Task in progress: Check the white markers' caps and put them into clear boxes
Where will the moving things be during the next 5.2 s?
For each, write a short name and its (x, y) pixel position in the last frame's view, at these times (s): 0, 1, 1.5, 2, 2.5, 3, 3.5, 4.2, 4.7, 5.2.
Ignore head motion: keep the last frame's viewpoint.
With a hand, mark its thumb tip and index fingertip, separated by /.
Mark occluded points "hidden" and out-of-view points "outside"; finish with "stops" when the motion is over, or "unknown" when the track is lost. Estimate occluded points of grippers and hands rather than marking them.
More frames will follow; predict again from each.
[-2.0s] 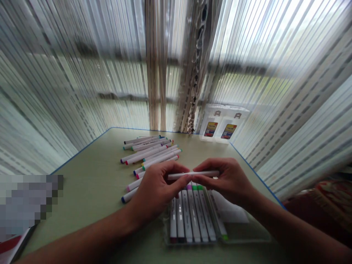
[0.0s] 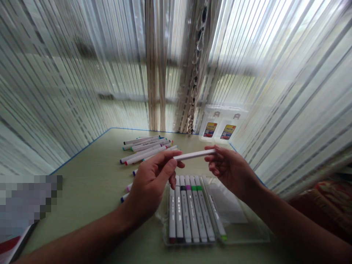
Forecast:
white marker with gray end: (194, 155) (189, 162) (190, 175) (190, 174) (190, 168) (190, 166) (194, 157) (195, 156) (191, 162) (198, 176)
left hand: (179, 161)/(183, 154) (184, 165)/(180, 163) (193, 177)/(186, 177) (194, 176)/(193, 174) (189, 169)/(189, 166) (186, 165)/(186, 167) (180, 160)/(183, 158) (184, 165)/(186, 155) (181, 161)/(182, 160) (196, 180)/(194, 180)
right hand: (213, 147)/(206, 148) (203, 160)/(198, 161) (193, 180)/(192, 174) (193, 178)/(191, 175) (204, 169)/(192, 162) (209, 160)/(197, 159) (215, 147)/(205, 149) (211, 147)/(206, 152) (203, 159)/(198, 160) (193, 185)/(191, 178)

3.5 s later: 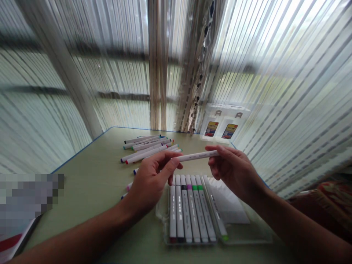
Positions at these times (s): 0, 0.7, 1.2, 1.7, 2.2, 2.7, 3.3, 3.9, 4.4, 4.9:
white marker with gray end: (195, 156) (196, 155) (192, 161) (199, 176) (190, 169) (186, 161) (185, 163) (188, 173) (198, 189) (196, 185)
left hand: (181, 159)/(183, 157) (185, 164)/(186, 154) (182, 160)/(183, 159) (196, 179)/(195, 179) (186, 164)/(184, 165) (173, 149)/(172, 153) (172, 147)/(175, 150) (193, 179)/(197, 171) (203, 201)/(210, 184) (204, 199)/(208, 179)
right hand: (216, 146)/(207, 148) (213, 146)/(207, 151) (204, 158)/(199, 159) (194, 184)/(192, 177) (195, 175)/(190, 172) (204, 168)/(191, 163) (202, 174)/(187, 164) (192, 182)/(187, 178) (193, 180)/(188, 179) (192, 177)/(188, 170)

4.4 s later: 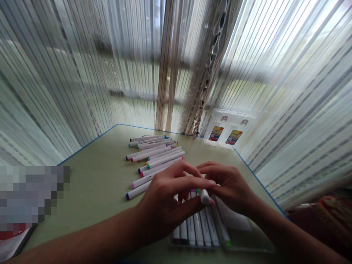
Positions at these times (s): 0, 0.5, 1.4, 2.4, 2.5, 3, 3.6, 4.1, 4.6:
white marker with gray end: (203, 192) (201, 188) (215, 170) (215, 191) (215, 191) (217, 163) (205, 172) (217, 186) (219, 180)
left hand: (210, 204)/(217, 188) (210, 202)/(216, 183) (196, 177)/(198, 175) (200, 185)/(208, 181) (200, 185)/(208, 182) (193, 169)/(196, 167) (184, 158)/(186, 158) (192, 169)/(192, 155) (201, 186)/(208, 179)
right hand: (198, 183)/(192, 181) (197, 180)/(193, 172) (219, 175)/(220, 164) (208, 207)/(212, 194) (208, 207)/(213, 194) (221, 159)/(224, 163) (214, 167)/(207, 178) (206, 179)/(197, 154) (208, 171)/(202, 160)

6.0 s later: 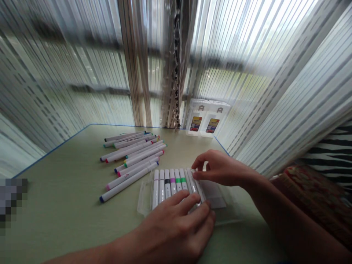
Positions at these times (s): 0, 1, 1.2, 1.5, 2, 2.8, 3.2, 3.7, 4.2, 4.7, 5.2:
white marker with gray end: (200, 191) (200, 190) (200, 190) (199, 190) (202, 198) stops
white marker with gray-green end: (129, 133) (129, 133) (129, 133) (129, 133) (129, 133) hidden hidden (131, 134) (155, 119) (169, 148) (169, 150)
left hand: (208, 230)/(215, 217) (206, 224)/(210, 218) (208, 225)/(210, 218) (206, 225)/(208, 222) (204, 218)/(204, 199) (138, 130)/(141, 133) (134, 132)/(133, 128) (134, 134)/(134, 130) (159, 124)/(153, 127) (184, 155)/(176, 157) (171, 151)/(166, 150)
right hand: (193, 176)/(193, 173) (196, 182)/(192, 174) (196, 182)/(192, 173) (196, 184)/(193, 172) (191, 154)/(194, 159) (191, 150)/(193, 157) (190, 151)/(193, 158) (189, 152)/(191, 159) (189, 150)/(191, 158) (181, 174)/(179, 155) (188, 157)/(183, 157)

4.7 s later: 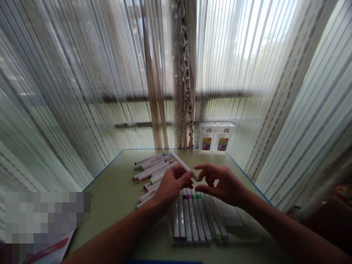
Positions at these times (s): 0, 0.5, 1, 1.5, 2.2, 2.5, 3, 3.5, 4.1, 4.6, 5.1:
white marker with gray-green end: (184, 166) (184, 168) (193, 164) (195, 164) (198, 171) (199, 170) (198, 169) stops
left hand: (197, 172)/(191, 174) (186, 169)/(182, 168) (180, 169)/(186, 164) (185, 174)/(188, 162) (188, 173)/(194, 173) (188, 177)/(194, 171) (189, 178)/(192, 172) (185, 171)/(187, 169) (186, 172)/(187, 172) (190, 174)/(187, 175) (187, 177)/(191, 167)
right hand: (196, 188)/(193, 172) (200, 174)/(196, 173) (210, 161)/(206, 161) (210, 161)/(207, 162) (211, 161)/(207, 162) (211, 161)/(207, 161) (212, 159)/(209, 161) (212, 160)/(210, 163) (209, 164)/(205, 164) (209, 164)/(205, 165) (209, 161)/(207, 164)

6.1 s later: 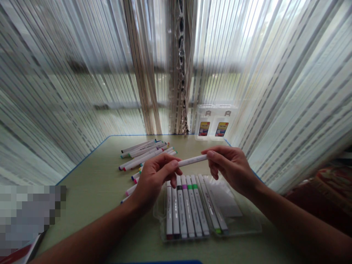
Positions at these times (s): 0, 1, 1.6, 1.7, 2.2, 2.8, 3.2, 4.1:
white marker with gray-green end: (193, 160) (197, 168) (198, 170) (197, 172) (198, 175) (196, 173) (196, 173) (194, 169)
left hand: (180, 162)/(182, 165) (190, 175)/(191, 168) (191, 176)/(192, 172) (192, 177)/(191, 173) (192, 179)/(198, 173) (194, 176)/(194, 174) (193, 175)/(193, 174) (179, 162)/(180, 167)
right hand: (207, 153)/(203, 154) (195, 177)/(194, 167) (194, 177)/(195, 171) (194, 179)/(195, 174) (191, 182)/(195, 177) (192, 181)/(192, 177) (192, 177)/(192, 176) (196, 175)/(190, 169)

